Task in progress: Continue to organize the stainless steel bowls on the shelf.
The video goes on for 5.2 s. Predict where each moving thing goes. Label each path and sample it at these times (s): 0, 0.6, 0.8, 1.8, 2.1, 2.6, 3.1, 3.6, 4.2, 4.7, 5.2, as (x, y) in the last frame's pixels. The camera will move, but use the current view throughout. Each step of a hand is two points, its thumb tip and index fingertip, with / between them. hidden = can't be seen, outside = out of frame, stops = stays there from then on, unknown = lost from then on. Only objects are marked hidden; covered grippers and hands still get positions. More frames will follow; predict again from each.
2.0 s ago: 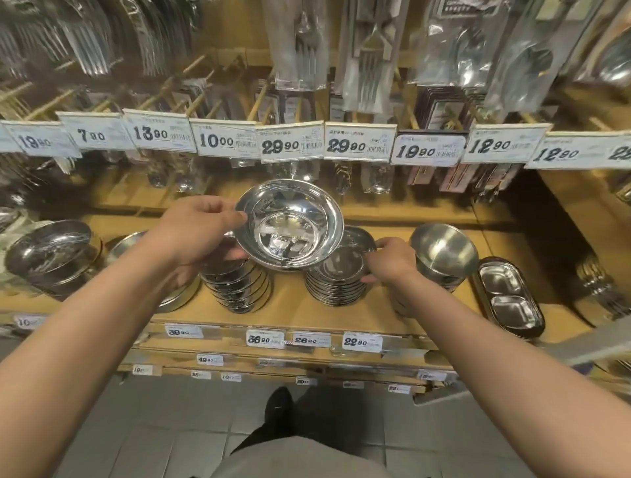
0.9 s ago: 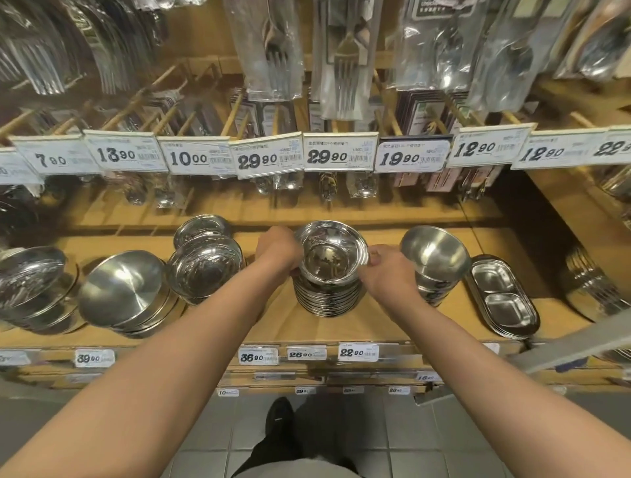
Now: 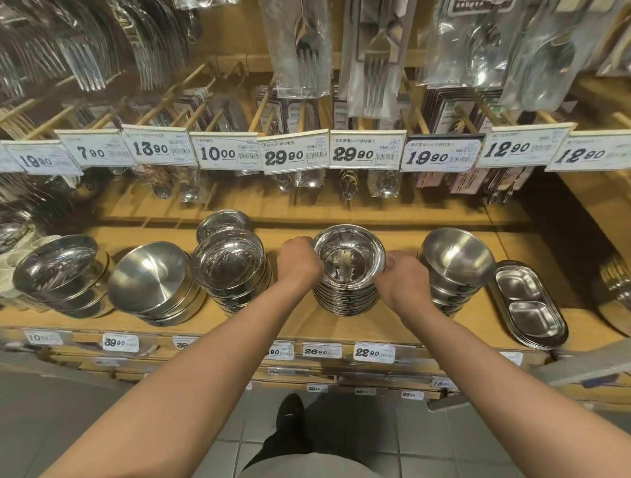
shallow polished steel bowl: (224, 224) (224, 224) (224, 224) (223, 231) (227, 234) (263, 198) (352, 244) (344, 244) (345, 251) stops
left hand: (312, 259)/(317, 254) (313, 247)/(307, 230) (284, 214)/(283, 200) (95, 264)/(104, 259) (97, 267)/(105, 259) (151, 215)/(157, 208) (298, 237)/(301, 236) (317, 247)/(312, 258) (313, 257)/(315, 261) (319, 255)/(312, 251) (288, 267)/(292, 264)
right hand: (380, 268)/(384, 276) (379, 261)/(380, 260) (356, 231)/(354, 225) (243, 234)/(250, 237) (249, 239)/(251, 239) (292, 192)/(287, 190) (388, 245)/(391, 240) (372, 240)/(378, 238) (385, 254)/(377, 250) (382, 258)/(379, 246) (379, 267)/(377, 282)

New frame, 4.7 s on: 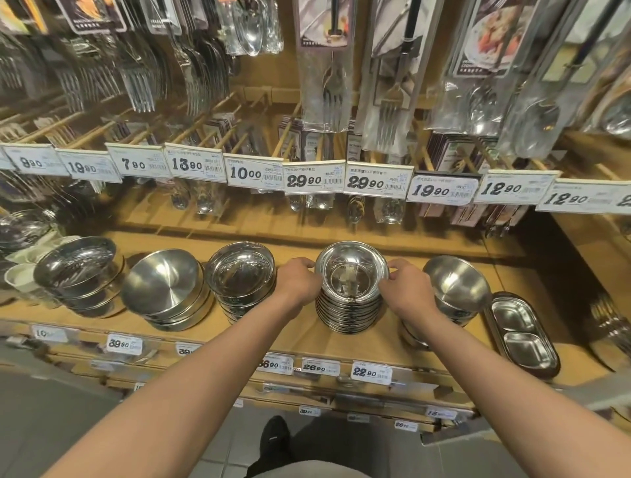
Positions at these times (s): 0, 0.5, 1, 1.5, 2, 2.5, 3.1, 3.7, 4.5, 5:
left hand: (325, 273)/(318, 269) (298, 280)/(302, 278) (154, 344)/(165, 340) outside/(9, 396) (97, 316)/(101, 320) (126, 280)/(143, 290) (135, 278)/(146, 288) (133, 281)/(146, 285) (135, 274)/(149, 281) (134, 276)/(149, 281)
right hand: (385, 279)/(382, 268) (382, 287)/(379, 300) (337, 332)/(328, 338) (173, 366)/(163, 375) (169, 311)/(178, 305) (184, 282)/(192, 284) (184, 289)/(194, 288) (191, 288)/(199, 285) (192, 284)/(184, 296) (189, 284)/(190, 291)

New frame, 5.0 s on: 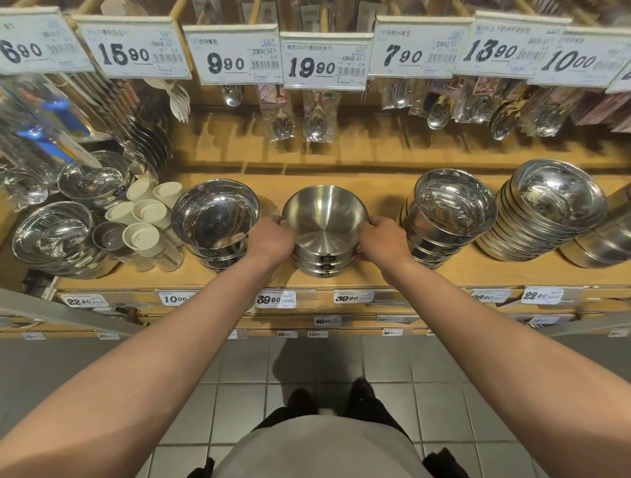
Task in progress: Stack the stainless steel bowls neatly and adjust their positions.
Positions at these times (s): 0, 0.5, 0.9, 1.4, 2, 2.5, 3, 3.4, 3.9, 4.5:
left hand: (282, 224)/(292, 228) (283, 225)/(292, 232) (281, 226)/(292, 233) (284, 240)/(287, 242) (311, 312)/(323, 315) (336, 408)/(347, 400) (231, 471)/(245, 458) (174, 355)/(187, 353) (146, 226)/(171, 231) (174, 216)/(196, 219)
right hand: (362, 226)/(353, 234) (366, 227)/(356, 235) (365, 227)/(356, 234) (370, 239)/(374, 231) (518, 319)/(500, 314) (583, 386)/(560, 378) (480, 384)/(458, 377) (360, 307)/(348, 316) (265, 227)/(269, 224) (260, 220)/(244, 220)

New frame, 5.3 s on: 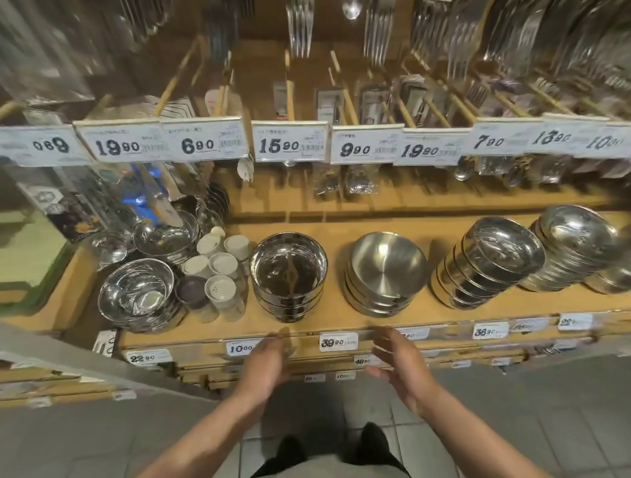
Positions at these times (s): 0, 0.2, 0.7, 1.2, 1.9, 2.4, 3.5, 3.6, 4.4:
shallow polished steel bowl: (581, 235) (581, 235) (581, 235) (581, 235) (581, 235) (581, 235) (558, 198) stops
stack of shallow polished steel bowls: (569, 250) (569, 250) (569, 250) (569, 250) (569, 250) (569, 250) (553, 212) (553, 211) (561, 210)
stack of wide brushed steel bowls: (386, 273) (386, 273) (383, 272) (372, 276) stops
left hand: (280, 340)/(293, 342) (328, 318)/(337, 324) (357, 271)/(374, 271) (348, 300)/(360, 303) (498, 328)/(507, 336) (565, 290)/(570, 296) (547, 206)/(568, 207) (544, 203)/(562, 203) (578, 276)/(586, 286)
right hand: (381, 330)/(364, 331) (420, 310)/(405, 313) (430, 255)/(406, 258) (436, 286)/(422, 285) (601, 344)/(576, 340) outside/(629, 306) (581, 214)/(555, 212) (582, 213)/(554, 212) outside

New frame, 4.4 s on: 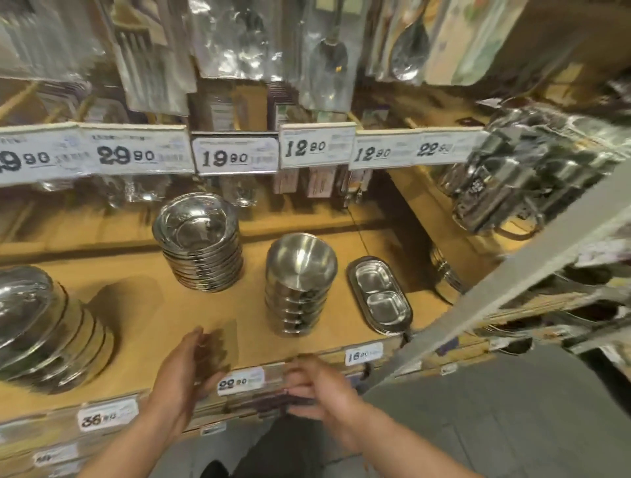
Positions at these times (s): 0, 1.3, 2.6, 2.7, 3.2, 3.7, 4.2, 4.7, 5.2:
shallow polished steel bowl: (195, 224) (195, 224) (195, 224) (195, 224) (195, 224) (195, 224) (195, 224) (198, 224) (214, 225)
stack of shallow polished steel bowls: (199, 243) (199, 243) (199, 243) (199, 243) (199, 243) (199, 243) (199, 243) (206, 241) (222, 242)
stack of small brushed steel bowls: (299, 282) (296, 280) (157, 306) stops
left hand: (204, 328)/(222, 339) (261, 262)/(280, 282) (104, 299)/(140, 303) (105, 301)/(138, 304) (134, 371)/(154, 377) (230, 319)/(241, 319) (237, 278)/(206, 270) (230, 275)/(193, 262) (245, 281)/(210, 268)
right hand: (299, 364)/(283, 368) (328, 255)/(306, 264) (191, 269)/(177, 279) (192, 270)/(181, 279) (251, 300)/(249, 309) (282, 275)/(274, 287) (258, 240)/(255, 250) (236, 233)/(225, 242) (257, 233)/(244, 239)

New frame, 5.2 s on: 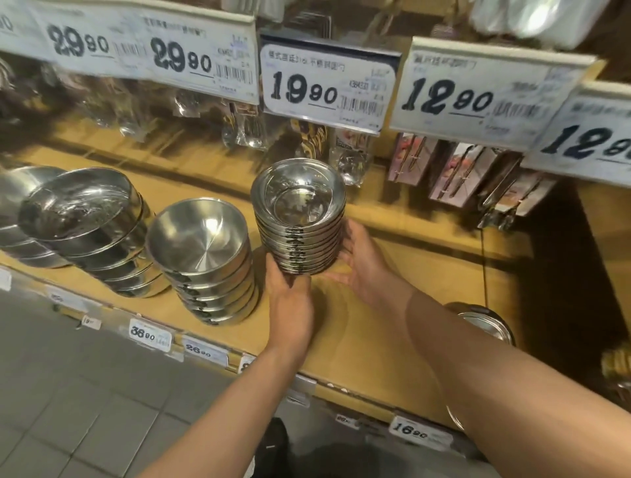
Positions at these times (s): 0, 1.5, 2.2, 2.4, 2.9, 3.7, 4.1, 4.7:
shallow polished steel bowl: (298, 194) (381, 290) (381, 300) (379, 288) (386, 262) stops
stack of shallow polished steel bowls: (299, 217) (376, 312) (374, 322) (373, 309) (379, 284) stops
stack of small brushed steel bowls: (205, 259) (205, 259) (205, 259) (205, 259) (205, 259) (205, 259) (207, 258) (244, 228)
left hand: (307, 270)/(280, 240) (327, 335)/(322, 310) (329, 266)/(363, 294) (328, 260)/(361, 287) (332, 236)/(364, 261) (148, 293)/(174, 304) (173, 237)/(203, 253) (210, 209)/(232, 225)
right hand: (346, 220)/(330, 222) (434, 324)/(402, 321) (441, 306)/(410, 320) (440, 295)/(404, 306) (446, 271)/(416, 273) (280, 299)/(281, 302) (242, 256)/(213, 252) (281, 228)/(261, 227)

